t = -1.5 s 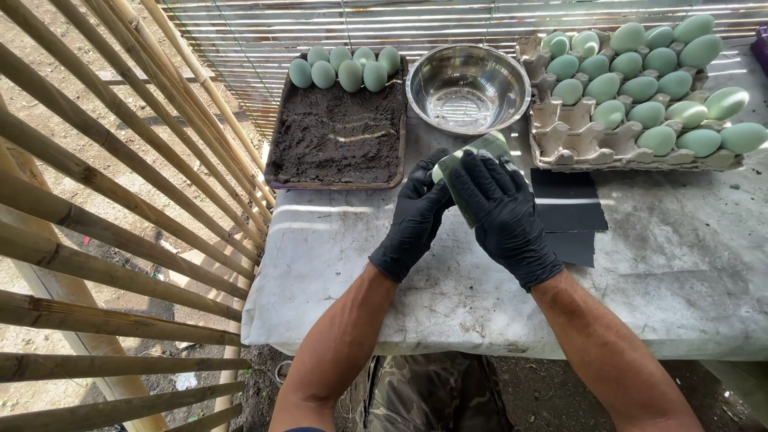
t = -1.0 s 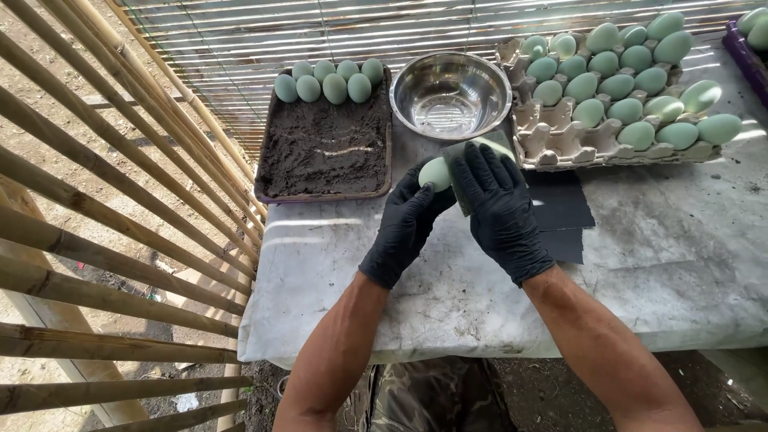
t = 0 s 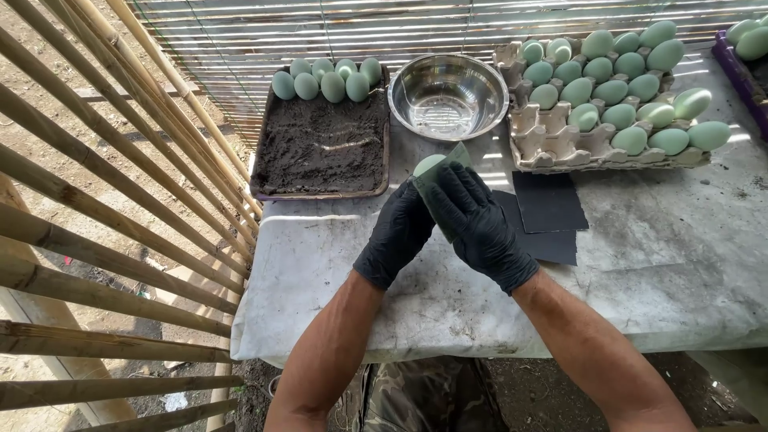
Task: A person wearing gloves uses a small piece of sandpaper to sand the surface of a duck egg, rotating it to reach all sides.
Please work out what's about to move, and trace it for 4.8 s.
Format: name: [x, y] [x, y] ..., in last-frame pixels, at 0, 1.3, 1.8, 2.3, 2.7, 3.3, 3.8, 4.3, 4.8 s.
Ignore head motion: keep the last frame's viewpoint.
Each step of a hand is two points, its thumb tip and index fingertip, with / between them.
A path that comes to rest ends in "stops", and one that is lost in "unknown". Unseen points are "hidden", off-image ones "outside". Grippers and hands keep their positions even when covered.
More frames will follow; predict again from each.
green-backed sandpaper piece: [445, 186] [449, 186] [455, 188] [454, 189] [462, 182] [453, 187] [462, 180] [441, 199] [436, 199]
left hand: [420, 171]/[429, 162] [439, 192]/[430, 156] [436, 190]/[426, 164] [432, 182]/[432, 164] [426, 178]/[434, 164] [422, 174]/[429, 166] [421, 178]/[429, 166] [416, 171]/[427, 162] [412, 165]/[429, 168]
right hand: [435, 215]/[421, 188] [437, 213]/[424, 185] [446, 203]/[432, 173] [444, 207]/[434, 175] [444, 209]/[434, 180] [438, 216]/[422, 191] [456, 204]/[446, 173] [433, 235]/[413, 217] [427, 235]/[408, 214]

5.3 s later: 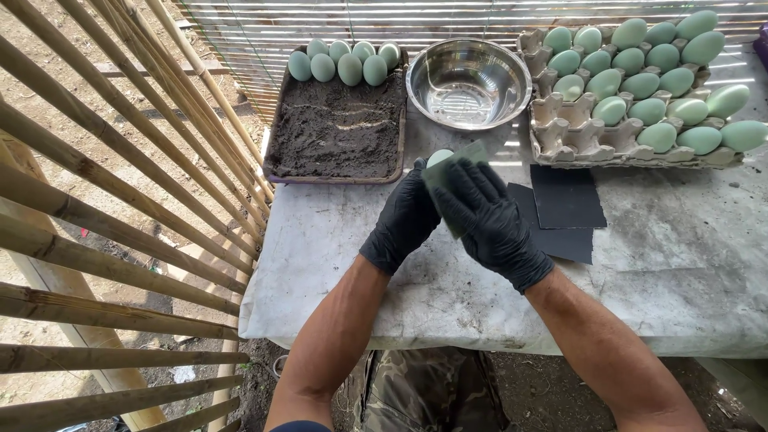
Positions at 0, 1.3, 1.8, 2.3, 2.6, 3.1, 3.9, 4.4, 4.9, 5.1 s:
green-backed sandpaper piece: [457, 184] [473, 174] [475, 171] [465, 185] [474, 175] [473, 179] [477, 174] [463, 184] [464, 181] [473, 176]
left hand: [432, 152]/[447, 154] [431, 160]/[446, 159] [427, 156]/[438, 150] [420, 158]/[436, 148] [423, 160]/[440, 148] [434, 163]/[440, 143] [454, 178]/[442, 150] [459, 182]/[439, 147] [455, 175]/[439, 143] [445, 169]/[432, 145]
right hand: [443, 216]/[428, 191] [462, 197]/[453, 165] [466, 190]/[456, 161] [447, 213]/[435, 190] [461, 193]/[452, 167] [454, 202]/[442, 179] [466, 194]/[456, 166] [451, 213]/[436, 187] [447, 206]/[438, 174] [467, 197]/[462, 160]

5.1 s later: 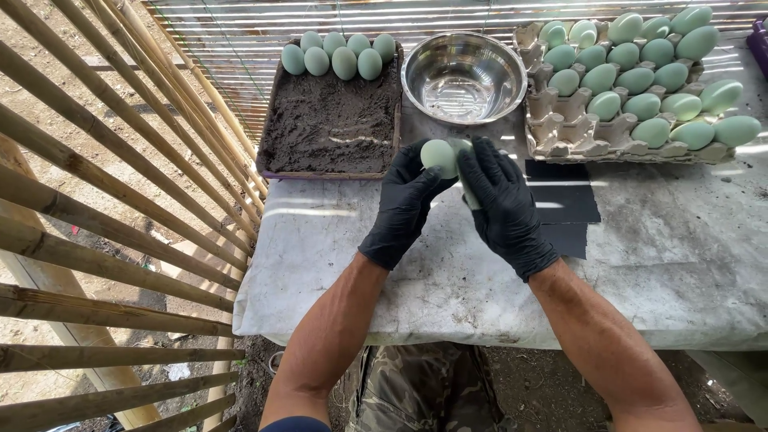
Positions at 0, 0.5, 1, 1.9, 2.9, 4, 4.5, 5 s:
pale green duck egg: [438, 158] [437, 151] [442, 156] [462, 173] [449, 163] [439, 160] [447, 162] [440, 163]
left hand: [441, 164]/[428, 140] [429, 160]/[428, 140] [439, 165]/[437, 145] [453, 175]/[449, 151] [439, 165]/[442, 147] [440, 165]/[440, 144] [442, 165]/[446, 144] [448, 170]/[444, 151]
right hand: [463, 192]/[458, 155] [444, 209]/[429, 184] [459, 194]/[445, 169] [491, 177]/[481, 152] [472, 182]/[464, 148] [458, 193]/[446, 163] [468, 193]/[456, 159] [457, 202]/[438, 169]

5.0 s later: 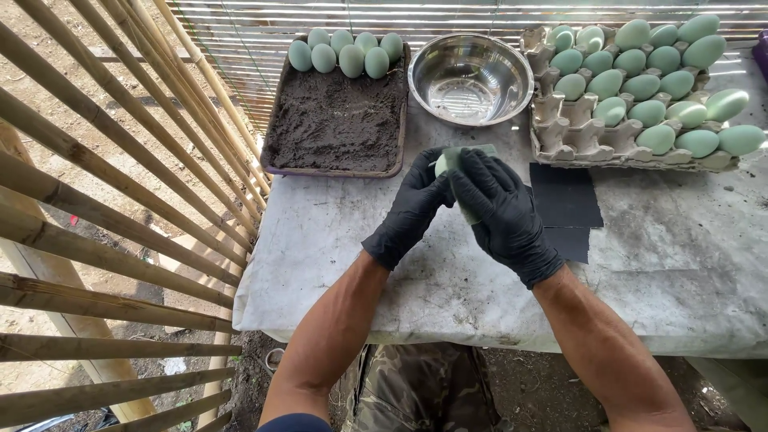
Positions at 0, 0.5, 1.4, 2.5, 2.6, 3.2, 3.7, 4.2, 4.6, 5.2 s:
right hand: [460, 203]/[443, 170] [455, 203]/[440, 174] [462, 199]/[443, 174] [469, 187]/[466, 152] [479, 180]/[474, 146] [479, 181]/[472, 146] [462, 197]/[449, 167] [460, 203]/[440, 174] [463, 195]/[449, 162] [461, 198]/[447, 164]

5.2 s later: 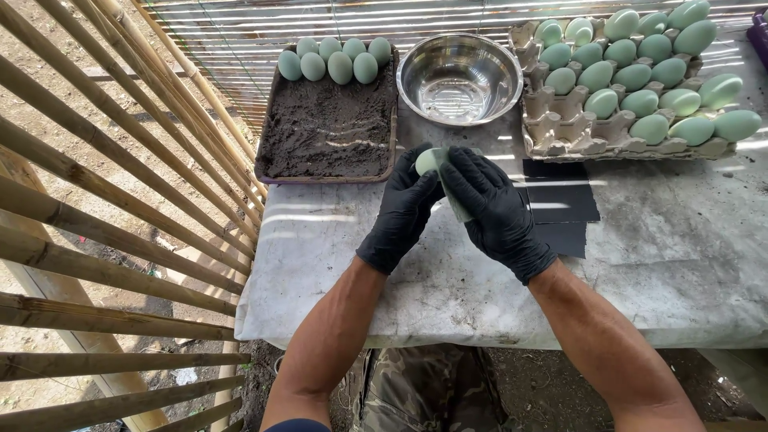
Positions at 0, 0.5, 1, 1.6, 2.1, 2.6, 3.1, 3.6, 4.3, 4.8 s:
pale green duck egg: [428, 163] [432, 162] [434, 163] [428, 163] [430, 163] [426, 161] [440, 174] [431, 181] [431, 175] [425, 178]
green-backed sandpaper piece: [454, 182] [456, 178] [471, 170] [467, 172] [470, 170] [459, 176] [480, 159] [458, 176] [469, 167] [458, 173]
left hand: [436, 169]/[429, 148] [423, 161]/[433, 149] [422, 162]/[434, 154] [420, 162]/[428, 160] [419, 162]/[428, 161] [422, 159]/[427, 156] [457, 182]/[435, 150] [450, 176]/[440, 157] [456, 186]/[434, 155] [454, 176]/[435, 152]
right hand: [453, 200]/[436, 167] [453, 196]/[440, 163] [464, 191]/[446, 156] [469, 199]/[438, 166] [471, 196]/[444, 160] [463, 203]/[432, 170] [486, 180]/[478, 140] [464, 196]/[436, 176] [473, 189]/[445, 160] [465, 194]/[433, 172]

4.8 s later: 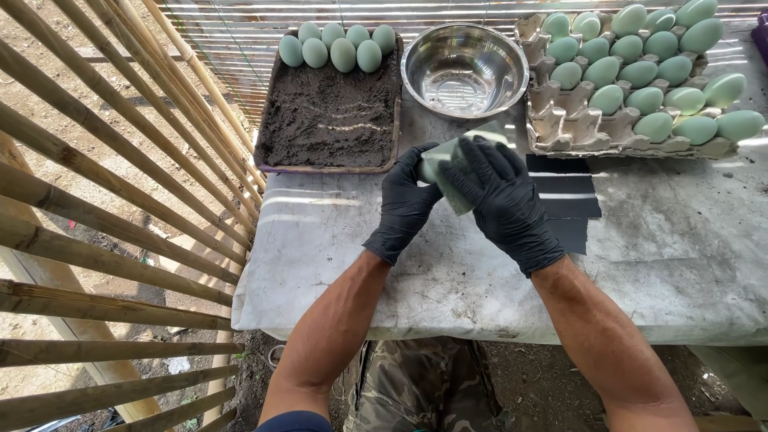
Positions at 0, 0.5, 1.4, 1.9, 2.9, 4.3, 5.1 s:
pale green duck egg: [430, 169] [427, 168] [443, 161] [435, 152] [419, 139] hidden hidden
green-backed sandpaper piece: [463, 166] [462, 163] [469, 171] [464, 174] [475, 183] [485, 168] [476, 170]
left hand: [459, 168]/[440, 144] [456, 168]/[437, 141] [459, 176]/[439, 139] [431, 153]/[426, 132] [421, 143]/[408, 132] [297, 58]/[290, 41] [288, 65]/[284, 48]
right hand: [470, 187]/[438, 164] [468, 185]/[438, 165] [469, 177]/[456, 149] [464, 183]/[448, 153] [474, 185]/[459, 158] [490, 171]/[472, 143] [480, 173]/[465, 148]

